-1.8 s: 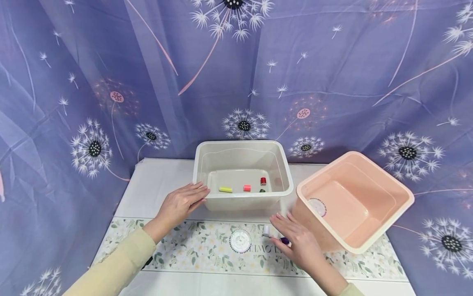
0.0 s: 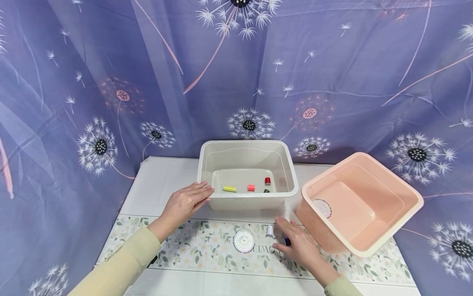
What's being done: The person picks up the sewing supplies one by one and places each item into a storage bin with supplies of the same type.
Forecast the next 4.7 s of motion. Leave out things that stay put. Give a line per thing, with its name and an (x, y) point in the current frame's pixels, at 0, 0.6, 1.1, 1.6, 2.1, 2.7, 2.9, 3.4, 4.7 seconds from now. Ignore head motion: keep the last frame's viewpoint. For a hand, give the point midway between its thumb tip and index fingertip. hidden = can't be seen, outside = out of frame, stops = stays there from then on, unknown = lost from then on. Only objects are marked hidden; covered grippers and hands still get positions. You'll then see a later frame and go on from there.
white thread spool: (271, 231) (271, 231) (271, 231) (269, 230) (270, 232) (267, 232) (265, 231) (258, 222) (258, 180)
right hand: (277, 232) (275, 230) (272, 230) (270, 230) (270, 232) (269, 232) (267, 230) (260, 222) (259, 180)

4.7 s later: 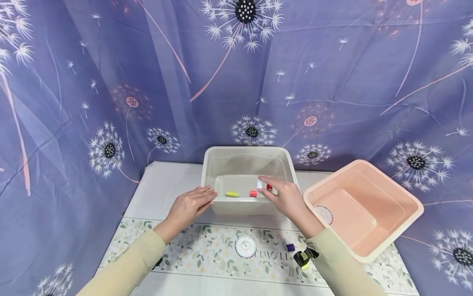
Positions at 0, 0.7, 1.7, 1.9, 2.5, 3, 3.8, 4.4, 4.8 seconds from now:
white thread spool: (261, 184) (256, 174) (252, 169) (252, 170) (253, 172) (253, 181) (253, 194) stops
right hand: (262, 184) (257, 174) (253, 169) (253, 170) (254, 174) (257, 175) (265, 177) (267, 180) (270, 186)

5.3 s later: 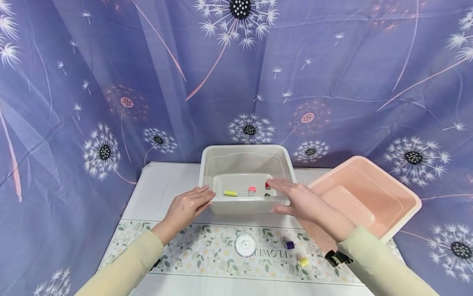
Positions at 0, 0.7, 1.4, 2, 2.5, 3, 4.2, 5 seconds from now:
right hand: (272, 195) (275, 214) (281, 229) (282, 239) (285, 243) (287, 244) stops

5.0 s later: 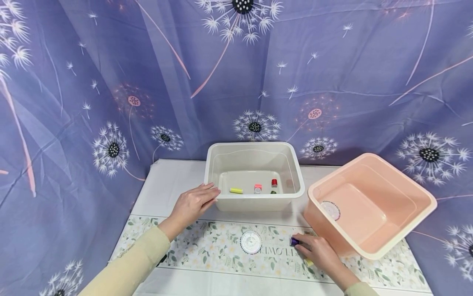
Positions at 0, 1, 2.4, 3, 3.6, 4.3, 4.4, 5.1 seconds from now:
purple thread spool: (294, 242) (279, 231) (261, 187) (264, 173) (269, 162) (263, 159) (262, 159) (258, 160)
right hand: (296, 242) (282, 230) (264, 187) (266, 172) (272, 162) (266, 160) (265, 160) (261, 162)

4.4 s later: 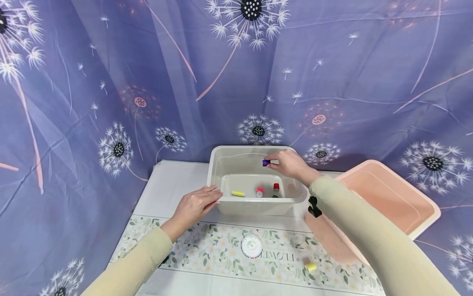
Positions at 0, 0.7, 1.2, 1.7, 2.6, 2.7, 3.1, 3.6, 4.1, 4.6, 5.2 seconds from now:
purple thread spool: (266, 163) (262, 164) (266, 185) stops
right hand: (268, 164) (264, 166) (266, 166) (269, 165) (274, 166) (274, 167) (278, 171) (283, 187) (289, 205) (293, 227) (302, 243)

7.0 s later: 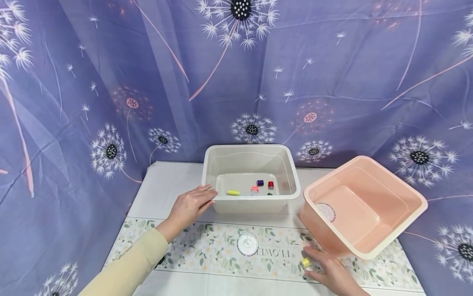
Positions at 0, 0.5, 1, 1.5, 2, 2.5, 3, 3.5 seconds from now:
short yellow thread spool: (305, 263) (305, 263) (305, 263) (306, 262) (306, 262) (305, 260) (302, 258) (300, 255)

